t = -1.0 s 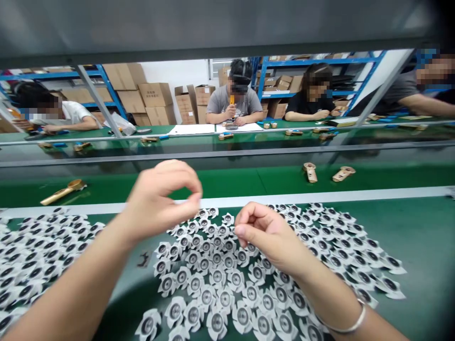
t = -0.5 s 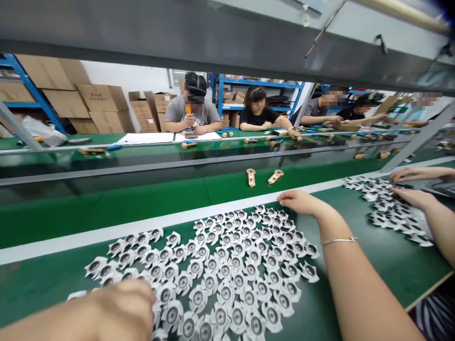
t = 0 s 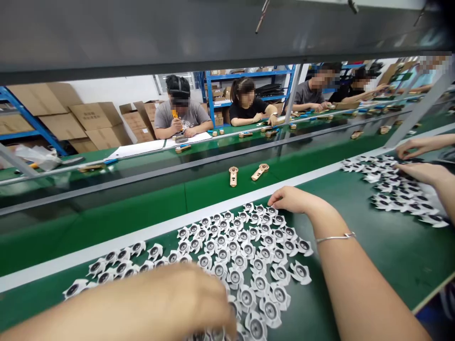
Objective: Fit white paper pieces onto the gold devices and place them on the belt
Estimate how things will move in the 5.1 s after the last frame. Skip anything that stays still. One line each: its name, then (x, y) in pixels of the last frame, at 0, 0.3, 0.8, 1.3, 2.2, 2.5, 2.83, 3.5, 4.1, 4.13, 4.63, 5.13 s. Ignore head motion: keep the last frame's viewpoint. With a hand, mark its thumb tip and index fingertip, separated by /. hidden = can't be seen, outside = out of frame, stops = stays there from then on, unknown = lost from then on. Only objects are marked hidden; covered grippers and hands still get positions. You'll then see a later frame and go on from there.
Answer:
gold handheld fan body: (233, 176) (230, 172) (209, 185) (168, 227) (162, 256) (168, 256) (169, 261) (171, 263) (169, 264) (168, 264) (156, 273) (112, 210)
white fan blade piece: (272, 211) (271, 210) (264, 193) (193, 242) (185, 267) (185, 266) (183, 272) (187, 276) (185, 273) (184, 272) (181, 275) (121, 209)
right hand: (268, 204)/(270, 206) (268, 206)/(270, 209) (265, 190)/(266, 194) (198, 233)/(198, 227) (184, 250)/(187, 250) (183, 247)/(189, 243) (180, 249)/(188, 242) (184, 250)/(190, 240) (184, 250)/(191, 232) (181, 254)/(190, 232) (178, 279)/(168, 249) (263, 195)/(259, 195)

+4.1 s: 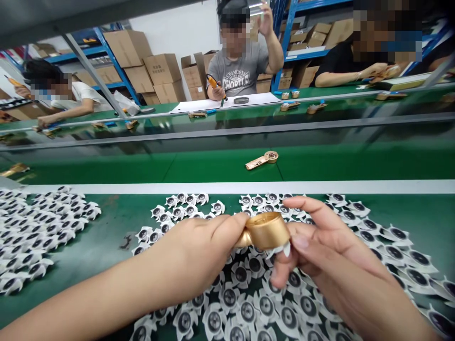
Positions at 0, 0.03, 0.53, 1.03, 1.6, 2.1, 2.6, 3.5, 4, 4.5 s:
gold handheld fan body: (262, 232) (261, 232) (262, 241) (183, 155) (150, 165) stops
gold handheld fan body: (262, 160) (262, 160) (262, 160) (262, 160) (234, 155) (209, 147) (249, 202) (261, 226) (266, 231) (226, 127)
white fan blade piece: (279, 249) (278, 248) (278, 252) (189, 157) hidden hidden hidden hidden hidden hidden
white fan blade piece: hidden hidden hidden hidden (354, 208) hidden hidden (276, 247) (281, 253) (212, 150)
left hand: (223, 244)/(247, 226) (224, 244)/(246, 227) (249, 270)/(252, 271) (184, 160)/(176, 154) (215, 166)/(209, 154) (227, 169)/(219, 163) (239, 224)/(230, 226) (234, 237)/(240, 242) (223, 240)/(250, 228) (206, 158)/(203, 160)
right hand: (290, 226)/(279, 204) (287, 230)/(280, 204) (281, 257)/(270, 217) (380, 188)/(366, 186) (362, 200)/(350, 204) unknown

